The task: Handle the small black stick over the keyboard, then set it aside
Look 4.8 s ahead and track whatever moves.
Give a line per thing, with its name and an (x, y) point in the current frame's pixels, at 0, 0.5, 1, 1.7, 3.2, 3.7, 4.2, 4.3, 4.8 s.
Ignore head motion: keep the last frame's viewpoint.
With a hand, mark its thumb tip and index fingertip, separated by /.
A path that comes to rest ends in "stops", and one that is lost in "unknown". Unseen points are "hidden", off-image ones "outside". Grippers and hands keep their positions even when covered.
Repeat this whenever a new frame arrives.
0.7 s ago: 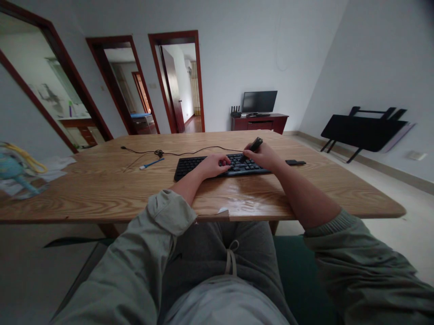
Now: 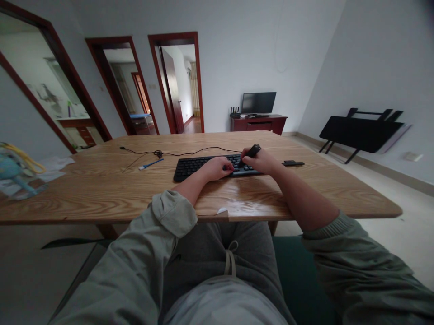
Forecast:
black stick-shaped tool: (253, 152) (257, 154) (259, 153) (250, 147) (250, 149) (241, 149) (237, 150) (238, 150) (242, 148)
right hand: (244, 159)/(243, 161) (248, 164)/(246, 164) (248, 163)/(245, 163) (240, 155)/(238, 153) (241, 167)/(242, 162) (240, 168)/(236, 161) (238, 168)/(234, 162) (238, 167)/(233, 161) (235, 143)/(236, 149)

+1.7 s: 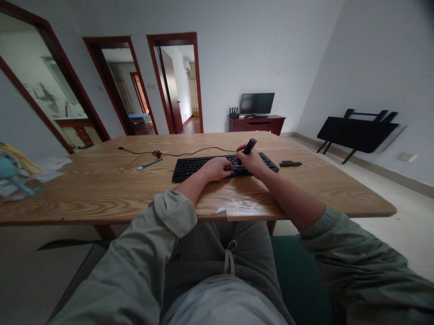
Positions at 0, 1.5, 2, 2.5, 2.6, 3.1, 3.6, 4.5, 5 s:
black stick-shaped tool: (249, 147) (249, 149) (240, 149) (236, 150) (236, 150) (241, 149) (240, 145) stops
left hand: (232, 173)/(233, 172) (231, 169)/(232, 170) (230, 168)/(231, 166) (233, 169)/(233, 168) (233, 169)/(233, 168) (236, 169)/(234, 168) (234, 171)/(232, 169) (220, 162)/(219, 165) (222, 165)/(221, 166)
right hand: (238, 155)/(237, 153) (240, 167)/(241, 162) (239, 168)/(234, 161) (237, 169)/(232, 162) (237, 168)/(232, 162) (234, 144)/(235, 149) (229, 149)/(233, 155) stops

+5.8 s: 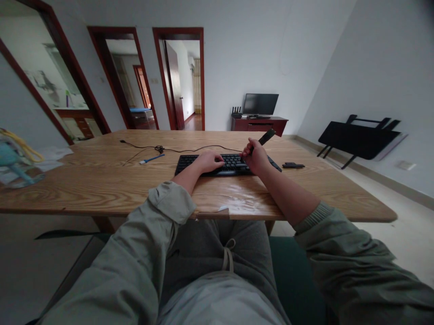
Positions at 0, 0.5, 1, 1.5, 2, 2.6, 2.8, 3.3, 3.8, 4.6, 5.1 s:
black stick-shaped tool: (262, 141) (263, 141) (262, 142) (261, 143) (269, 136) (237, 150) (237, 151) (240, 148) (243, 145) (274, 131) hidden
small black keycap: hidden hidden hidden (235, 153) (232, 153) hidden hidden hidden (231, 150) (259, 141) hidden
left hand: (226, 164)/(224, 163) (242, 165)/(240, 155) (239, 161)/(237, 158) (240, 160)/(236, 159) (234, 158)/(233, 155) (232, 152)/(230, 158) (232, 151)/(230, 155) (229, 149)/(231, 153) (229, 149)/(230, 151) (221, 144)/(222, 147) (202, 144)/(202, 144)
right hand: (248, 137)/(251, 147) (252, 131)/(251, 146) (255, 130)/(249, 145) (255, 132)/(245, 146) (252, 135)/(251, 137) (235, 156)/(231, 151) (234, 157)/(229, 146) (233, 154)/(231, 151) (235, 153)/(233, 151) (262, 140)/(262, 139) unknown

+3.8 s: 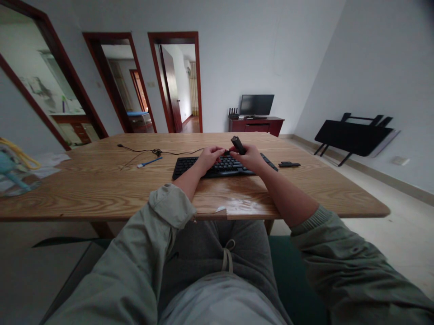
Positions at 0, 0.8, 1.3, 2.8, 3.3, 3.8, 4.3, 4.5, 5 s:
black stick-shaped tool: (239, 146) (269, 132) hidden (300, 152) (295, 145) (288, 150) (289, 150) (290, 150) (305, 146)
small black keycap: (227, 152) (255, 142) hidden hidden hidden hidden hidden hidden hidden
left hand: (225, 150)/(227, 152) (217, 145)/(218, 149) (199, 146)/(199, 146) (202, 149)/(202, 151) stops
right hand: (231, 154)/(230, 152) (257, 141)/(258, 139) unknown

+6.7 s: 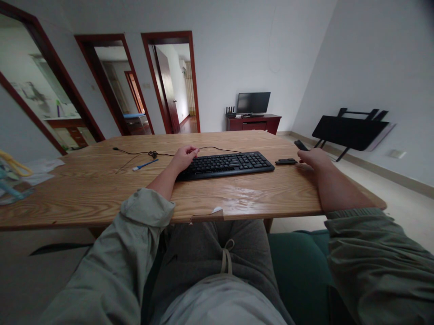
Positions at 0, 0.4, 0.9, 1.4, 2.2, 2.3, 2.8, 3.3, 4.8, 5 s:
black stick-shaped tool: (302, 146) (300, 146) (301, 145) (285, 144) (254, 142) (254, 142) (248, 144) (209, 157) (198, 148) (189, 149)
left hand: (199, 151)/(199, 153) (199, 151)/(199, 154) (200, 151)/(199, 154) (201, 151)/(200, 154) (201, 152)/(201, 155) (201, 153)/(201, 154) (181, 154)/(182, 155) (180, 158)/(179, 159) stops

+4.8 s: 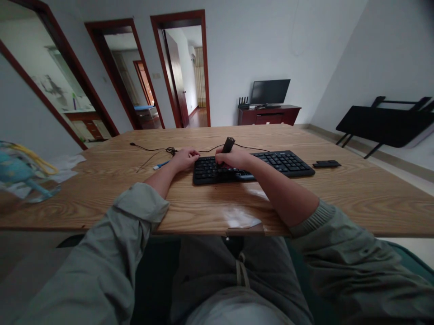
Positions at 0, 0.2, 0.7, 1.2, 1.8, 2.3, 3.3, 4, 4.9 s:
black stick-shaped tool: (227, 147) (216, 148) (232, 158) (237, 163) (234, 157) (218, 147) (211, 145) (227, 137) (227, 172)
left hand: (199, 157)/(200, 158) (199, 158)/(200, 159) (203, 159)/(204, 158) (213, 173)/(214, 169) (221, 179)/(223, 174) (218, 177)/(214, 172) (204, 160)/(203, 162) stops
right hand: (216, 161)/(218, 163) (211, 161)/(214, 163) (221, 170)/(220, 171) (229, 176)/(222, 174) (222, 170)/(218, 168) (210, 152)/(211, 156) (204, 151)/(205, 159) (215, 142)/(218, 149) (225, 178)/(224, 174)

